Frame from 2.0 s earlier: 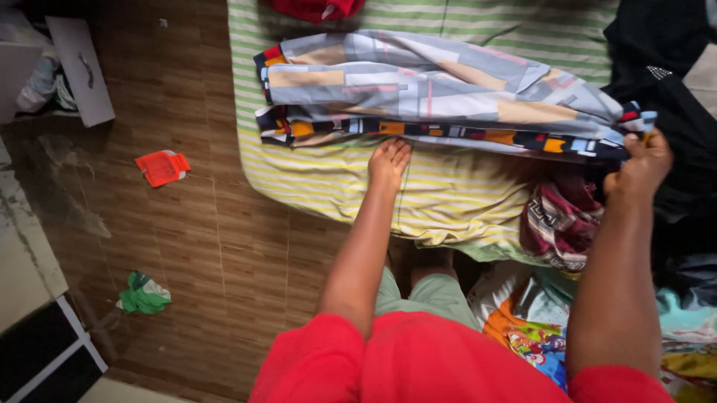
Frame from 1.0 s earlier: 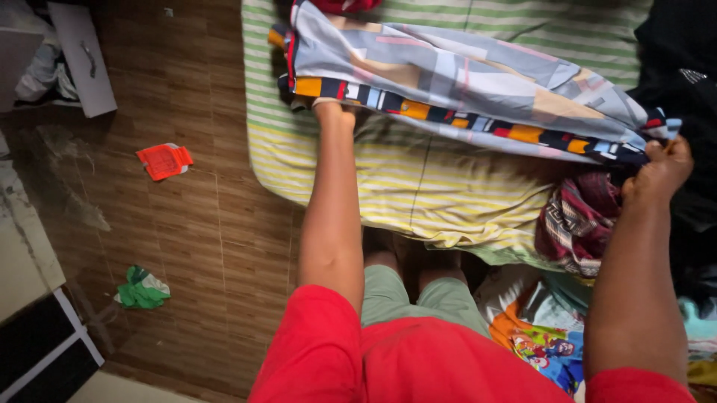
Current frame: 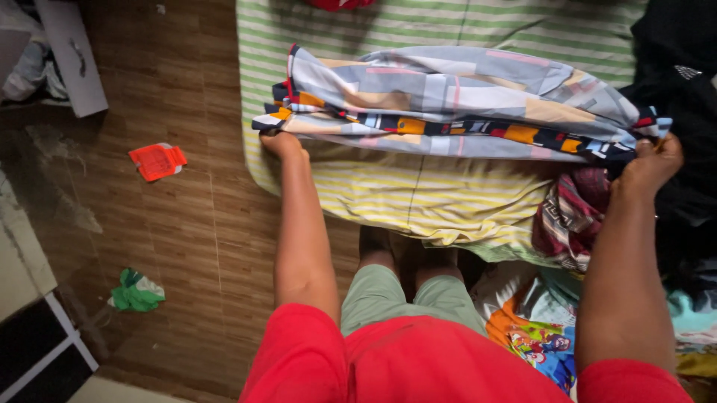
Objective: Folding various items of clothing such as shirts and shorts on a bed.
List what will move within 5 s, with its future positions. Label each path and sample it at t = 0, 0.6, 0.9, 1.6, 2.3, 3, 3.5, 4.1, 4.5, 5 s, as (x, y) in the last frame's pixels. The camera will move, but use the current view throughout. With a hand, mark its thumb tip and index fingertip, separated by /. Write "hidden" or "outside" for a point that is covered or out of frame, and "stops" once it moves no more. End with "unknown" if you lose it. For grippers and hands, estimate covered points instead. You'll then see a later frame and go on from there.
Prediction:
grey-blue patchwork patterned garment: (459, 106) (458, 114) (455, 107) (439, 110) (373, 111) (393, 136) (437, 147) (535, 195) (538, 202) (485, 212)
left hand: (276, 124)/(268, 119) (418, 164)/(422, 137) (358, 122)/(367, 114) (465, 126)/(469, 104) (358, 157)/(365, 151) (361, 149)/(374, 129) (402, 181)/(425, 166) (514, 186)/(538, 190) (444, 186)/(463, 171) (426, 204)/(448, 151)
right hand: (638, 139)/(648, 125) (636, 143)/(644, 132) (627, 141)/(634, 129) (602, 123)/(609, 102) (409, 114)/(412, 96) (367, 188)/(389, 150) (419, 259)/(409, 238) (576, 243)/(595, 196) (590, 225)/(615, 190) (513, 241)/(497, 205)

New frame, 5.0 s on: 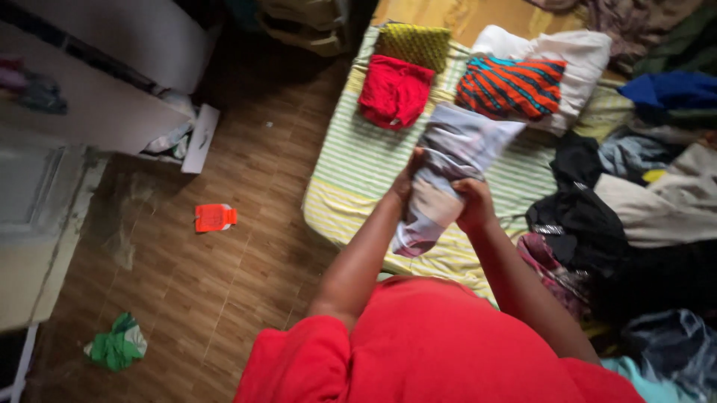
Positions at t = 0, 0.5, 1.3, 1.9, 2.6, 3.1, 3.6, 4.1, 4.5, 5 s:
grey-blue patchwork patterned garment: (450, 170) (433, 164) (523, 96) (545, 64) (536, 57) (525, 62) (533, 60) (525, 53) stops
small black top: hidden hidden hidden hidden hidden hidden hidden (657, 233) (657, 233) (614, 220)
left hand: (418, 153)/(432, 146) (407, 147)/(409, 142) (473, 94)/(442, 86) (514, 52)/(512, 49) (508, 52)/(484, 38) (517, 75)/(517, 55) (513, 83)/(510, 58) (498, 160)/(499, 128) (586, 238)/(603, 234) (592, 219)/(598, 211)
right hand: (465, 182)/(457, 168) (490, 171)/(488, 165) (549, 103)/(561, 91) (579, 67)/(571, 56) (502, 73)/(528, 47) (503, 80)/(524, 53) (517, 68)/(537, 49) (573, 190)/(575, 184) (697, 256)/(701, 263) (641, 227)/(640, 227)

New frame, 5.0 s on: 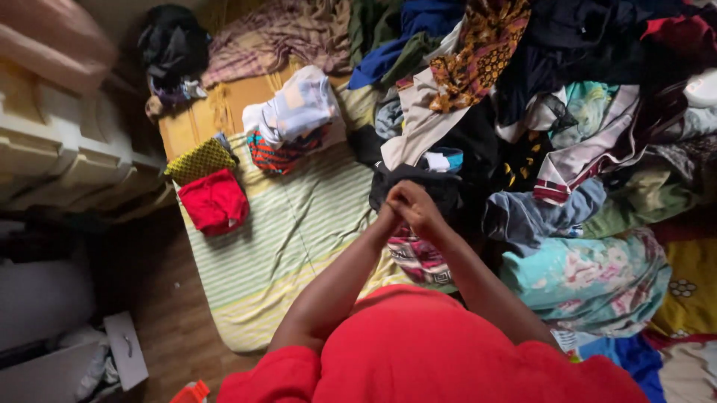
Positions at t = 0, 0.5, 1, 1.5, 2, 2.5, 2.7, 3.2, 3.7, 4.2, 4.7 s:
small black top: (420, 188) (417, 180) (361, 189) (262, 286) (264, 264) (282, 279) (300, 285) (275, 288) (250, 307) (259, 284) (289, 255)
left hand: (415, 195)/(415, 186) (406, 174)/(403, 165) (262, 202)/(256, 194) (244, 279)/(246, 270) (268, 322)/(268, 304) (254, 269)/(250, 255) (235, 289)/(234, 280) (209, 334)/(213, 325) (195, 309)/(203, 293) (198, 293)/(220, 277) (216, 295)/(223, 286)
right hand: (409, 191)/(409, 191) (439, 192)/(435, 181) (421, 158)/(433, 157) (260, 276)/(243, 256) (264, 254)/(259, 247) (300, 274)/(290, 242) (347, 254)/(340, 251) (292, 225)/(297, 229) (307, 214)/(313, 211) (276, 246)/(269, 238) (297, 220)/(294, 218)

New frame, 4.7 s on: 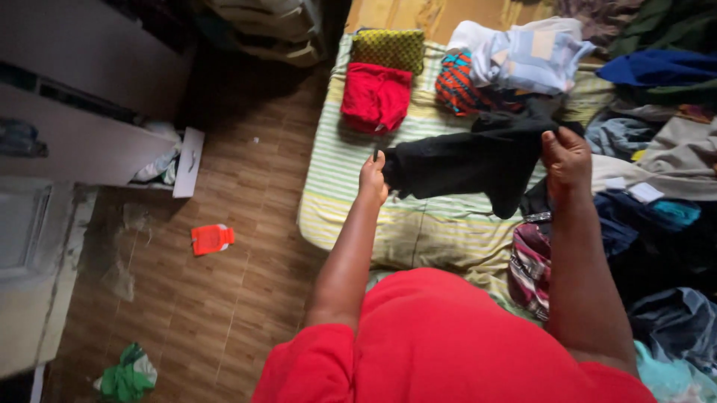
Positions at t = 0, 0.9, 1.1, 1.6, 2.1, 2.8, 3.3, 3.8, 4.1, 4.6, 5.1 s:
small black top: (476, 162) (469, 179) (450, 183) (449, 196) (458, 196) (434, 160) (430, 174) (432, 168) (435, 148) (438, 155) (437, 172)
left hand: (385, 150)/(392, 146) (360, 162)/(365, 161) (344, 166)/(346, 164) (346, 181)/(349, 183) (351, 175)/(352, 183) (318, 152)/(316, 152) (352, 139)/(351, 142) (377, 200)/(363, 194) (370, 165)/(367, 161) (375, 172)/(373, 175) (370, 193)/(362, 182)
right hand: (543, 137)/(537, 134) (553, 163)/(548, 140) (550, 164)/(555, 159) (535, 184)/(537, 175) (563, 181)/(575, 175) (553, 165)/(555, 155) (518, 140)/(521, 133) (488, 206)/(503, 201) (506, 171)/(510, 178) (486, 187)/(490, 190) (501, 209)/(507, 202)

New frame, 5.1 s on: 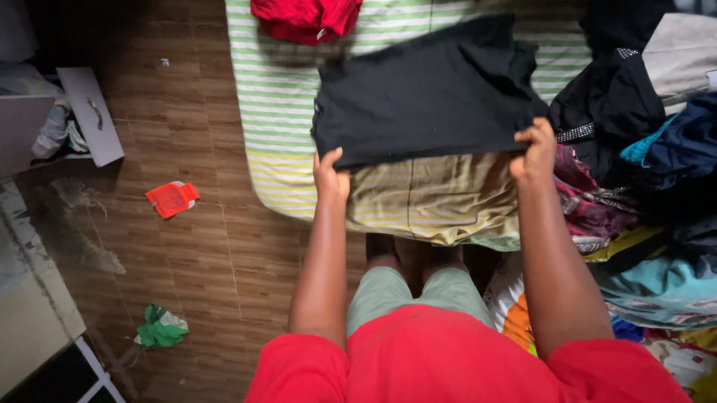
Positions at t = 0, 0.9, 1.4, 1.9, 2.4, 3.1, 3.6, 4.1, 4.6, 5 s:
small black top: (426, 101) (424, 122) (428, 102) (425, 102) (439, 96) (457, 91) (467, 89) (484, 80) (493, 40) (424, 125)
left hand: (339, 152)/(326, 134) (321, 89)/(317, 99) (314, 66)/(307, 56) (326, 150)/(312, 147) (337, 140)/(339, 136) (382, 52)/(366, 43) (433, 55)/(407, 45) (457, 38)/(453, 40) (412, 64)/(405, 43) (357, 157)/(337, 152)
right hand: (514, 138)/(523, 126) (516, 68)/(531, 73) (535, 35)/(542, 22) (524, 118)/(541, 107) (384, 166)/(399, 125) (416, 171)/(418, 153) (499, 149)/(522, 133) (467, 151)/(472, 123) (559, 123)/(554, 108) (487, 170)/(468, 159)

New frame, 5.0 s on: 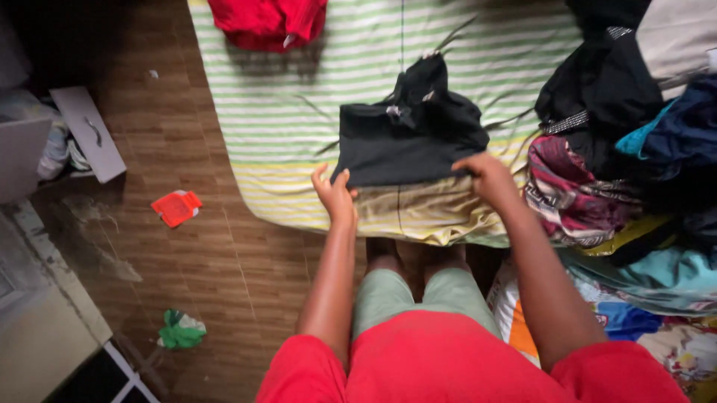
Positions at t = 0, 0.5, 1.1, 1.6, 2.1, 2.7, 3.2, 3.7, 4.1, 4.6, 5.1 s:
small black top: (412, 134) (419, 100) (423, 99) (470, 207) (468, 208) (466, 193) (449, 198) (472, 186) (433, 175) (459, 180) (452, 123)
left hand: (347, 169)/(327, 166) (360, 120)/(365, 129) (415, 123)/(409, 105) (460, 184)/(471, 149) (467, 173)/(489, 146) (459, 156)/(455, 135) (386, 153)/(450, 135) (371, 169)/(449, 125) (363, 157)/(414, 120) (385, 166)/(451, 130) (442, 128)/(424, 102)
right hand: (479, 176)/(459, 167) (443, 122)/(442, 91) (462, 151)/(473, 119) (518, 184)/(511, 118) (485, 223)/(506, 175) (471, 199)/(488, 170) (432, 175)/(422, 172) (413, 243)/(423, 230) (443, 214)/(433, 172) (487, 168)/(476, 117) (511, 115)/(507, 91)

